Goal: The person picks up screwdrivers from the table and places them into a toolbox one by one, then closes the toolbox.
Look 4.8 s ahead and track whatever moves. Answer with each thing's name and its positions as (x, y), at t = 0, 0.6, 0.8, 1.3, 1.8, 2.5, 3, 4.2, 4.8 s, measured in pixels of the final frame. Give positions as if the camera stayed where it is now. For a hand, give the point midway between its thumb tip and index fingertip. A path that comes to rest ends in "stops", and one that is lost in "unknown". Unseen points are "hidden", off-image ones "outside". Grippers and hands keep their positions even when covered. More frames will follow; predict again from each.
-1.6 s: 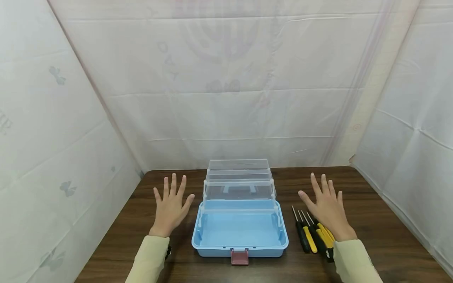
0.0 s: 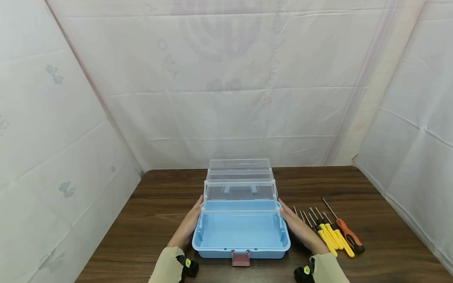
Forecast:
right hand: (274, 203) (274, 203) (274, 203) (276, 204) (277, 204) (279, 205) (291, 201) (335, 209) (339, 221)

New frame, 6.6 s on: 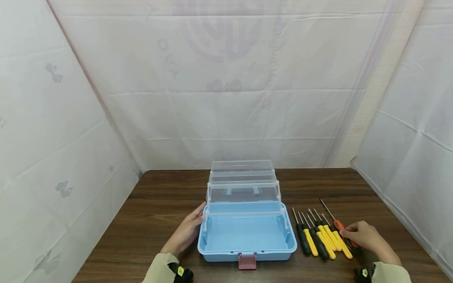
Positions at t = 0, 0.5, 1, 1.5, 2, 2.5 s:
orange and black screwdriver: (342, 229) (342, 228) (343, 226) (341, 223) (333, 215) hidden
right hand: (337, 234) (338, 234) (340, 232) (336, 227) (329, 219) unknown

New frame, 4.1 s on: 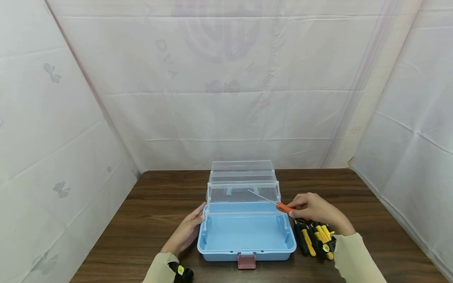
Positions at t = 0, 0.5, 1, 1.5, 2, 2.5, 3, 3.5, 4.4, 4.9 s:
orange and black screwdriver: (287, 209) (274, 213) (265, 219) (260, 225) (255, 230) (255, 235) (256, 238) stops
right hand: (283, 214) (271, 218) (262, 222) (257, 228) (253, 234) (252, 240) stops

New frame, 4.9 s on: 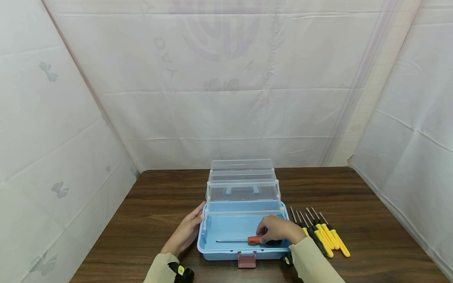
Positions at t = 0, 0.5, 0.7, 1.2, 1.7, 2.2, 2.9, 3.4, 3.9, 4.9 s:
right hand: (254, 241) (255, 238) (256, 237) (260, 229) (273, 219) (292, 215) (314, 216) (322, 224) (328, 232) unknown

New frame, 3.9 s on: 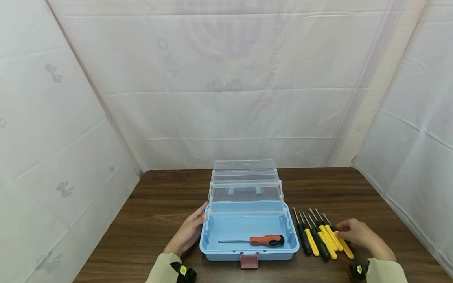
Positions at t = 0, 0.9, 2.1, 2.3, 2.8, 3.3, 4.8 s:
small yellow screwdriver with black collar: (340, 237) hidden (340, 236) (340, 233) (336, 227) (328, 218) (294, 201)

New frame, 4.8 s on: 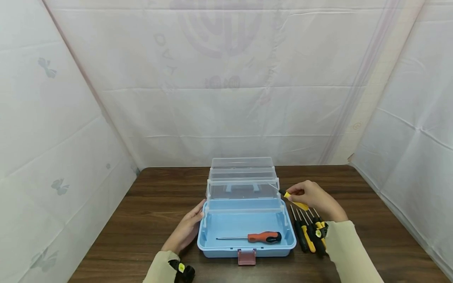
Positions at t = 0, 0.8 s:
small yellow screwdriver with black collar: (292, 198) (274, 199)
right hand: (283, 198) (266, 199)

